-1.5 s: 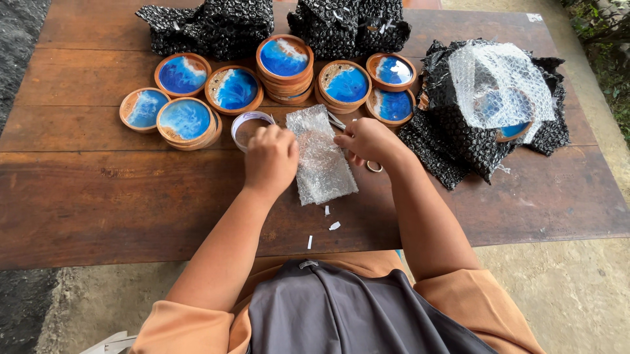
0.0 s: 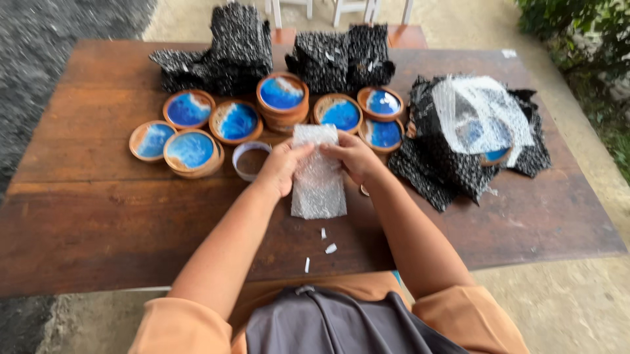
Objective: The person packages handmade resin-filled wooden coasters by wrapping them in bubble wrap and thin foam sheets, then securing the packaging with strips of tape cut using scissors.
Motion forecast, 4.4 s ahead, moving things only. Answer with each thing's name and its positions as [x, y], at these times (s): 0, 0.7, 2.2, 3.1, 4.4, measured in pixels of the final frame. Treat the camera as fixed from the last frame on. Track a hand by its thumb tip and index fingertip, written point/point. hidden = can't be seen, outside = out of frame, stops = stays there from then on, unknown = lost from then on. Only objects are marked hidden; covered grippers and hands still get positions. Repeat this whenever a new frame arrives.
coaster wrapped in clear bubble wrap: [318, 173] [318, 176] [317, 182] stops
white tape roll: [251, 160] [251, 160] [265, 151] [289, 142] [286, 142]
metal scissors: [364, 190] [364, 190] [364, 190] [364, 190] [329, 140]
left hand: [316, 144]/[314, 139] [313, 155]/[317, 137] [272, 157]/[262, 159] [303, 153]/[298, 151] [300, 153]/[299, 148]
right hand: [316, 147]/[318, 138] [324, 151]/[326, 149] [322, 156]/[322, 149] [363, 156]/[365, 152] [363, 157]/[359, 151]

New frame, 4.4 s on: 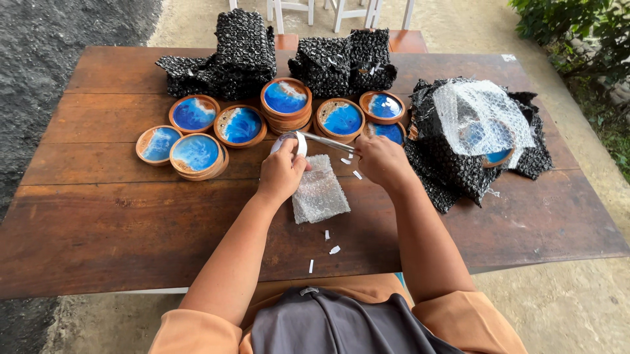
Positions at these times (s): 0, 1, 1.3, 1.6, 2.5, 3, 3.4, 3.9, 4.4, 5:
white tape roll: [290, 146] [296, 147] [296, 147] [296, 148] [306, 151] [305, 151] [291, 150] stops
metal scissors: [333, 144] [334, 147] [334, 150] [334, 151] [321, 130] [322, 129] [324, 137] [321, 147] stops
left hand: [304, 157]/[303, 152] [296, 155]/[305, 144] [296, 155]/[306, 145] [296, 156]/[307, 145] [310, 159]/[316, 156] [308, 158]/[307, 141] [296, 146]/[290, 132] [293, 145]/[287, 130] [295, 149]/[291, 133] [294, 148]/[290, 134]
right hand: [365, 161]/[361, 155] [343, 186]/[352, 161] [343, 188]/[350, 162] [344, 189]/[352, 162] [321, 169]/[312, 144] [321, 169]/[314, 144] [332, 173]/[337, 149] [334, 181]/[339, 153] [337, 178]/[343, 155] [343, 171]/[344, 154]

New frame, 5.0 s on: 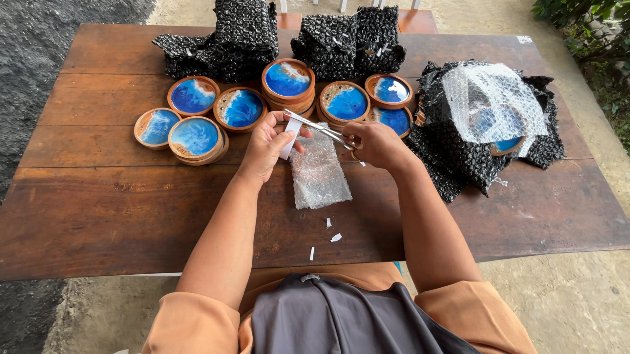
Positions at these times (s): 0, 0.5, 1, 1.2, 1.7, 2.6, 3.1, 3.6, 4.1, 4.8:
white tape roll: [289, 138] [290, 138] [288, 134] [282, 123] [249, 143] [252, 148] stops
metal scissors: [324, 131] [326, 129] [327, 118] [323, 113] [321, 115] [317, 129] [318, 129] [317, 126] [362, 135] [351, 145]
left hand: [296, 133]/[292, 118] [296, 134]/[293, 120] [292, 131]/[289, 115] [284, 132]/[281, 114] [281, 149]/[275, 127] [284, 129]/[294, 126] [289, 128]/[289, 125] [278, 113]/[277, 113] [279, 112]/[277, 109] [307, 127]/[305, 123]
right hand: [346, 158]/[348, 140] [347, 152]/[350, 139] [355, 140]/[350, 130] [357, 133]/[355, 122] [353, 133]/[350, 116] [345, 134]/[344, 119] [343, 140]/[344, 123] [346, 148]/[346, 125] [386, 161]/[390, 147] [368, 169]/[375, 147]

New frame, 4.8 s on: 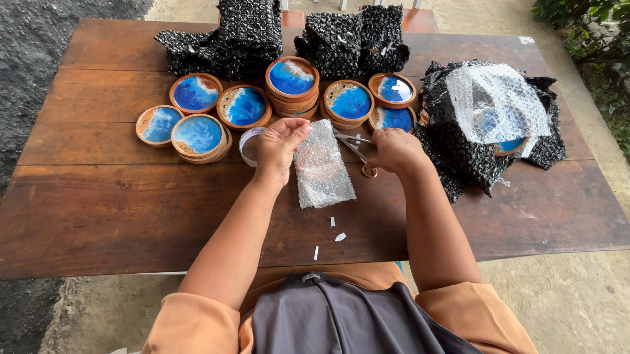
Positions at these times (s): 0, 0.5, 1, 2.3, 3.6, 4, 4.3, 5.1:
coaster wrapped in clear bubble wrap: [323, 165] [323, 165] [323, 165] [319, 178] stops
metal scissors: [352, 144] [372, 141] stops
left hand: [309, 125]/[307, 121] [312, 129]/[312, 126] [301, 124]/[301, 116] [307, 148]/[309, 146] [310, 159]/[308, 159] stops
right hand: [369, 168]/[376, 145] [317, 138]/[318, 127] [329, 125]/[326, 126] [323, 153]/[309, 113] [333, 149]/[326, 149] [319, 153]/[322, 153] stops

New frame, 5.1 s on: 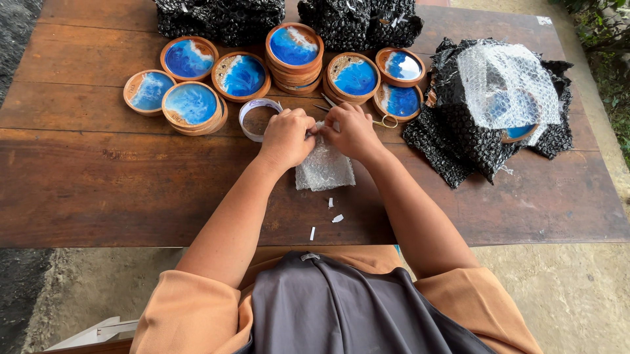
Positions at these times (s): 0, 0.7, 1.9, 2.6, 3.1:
white tape roll: [259, 120] [259, 120] [298, 89] [294, 85] [294, 86]
metal scissors: [380, 120] [380, 120] [353, 117] [330, 91] [328, 101]
left hand: [312, 137]/[311, 137] [313, 139]/[313, 131] [299, 98]/[299, 97] [297, 96]/[296, 92] [297, 97]/[296, 92]
right hand: [322, 131]/[329, 127] [364, 110]/[365, 103] [370, 140]/[371, 133] [343, 139]/[357, 102] [341, 144]/[350, 111]

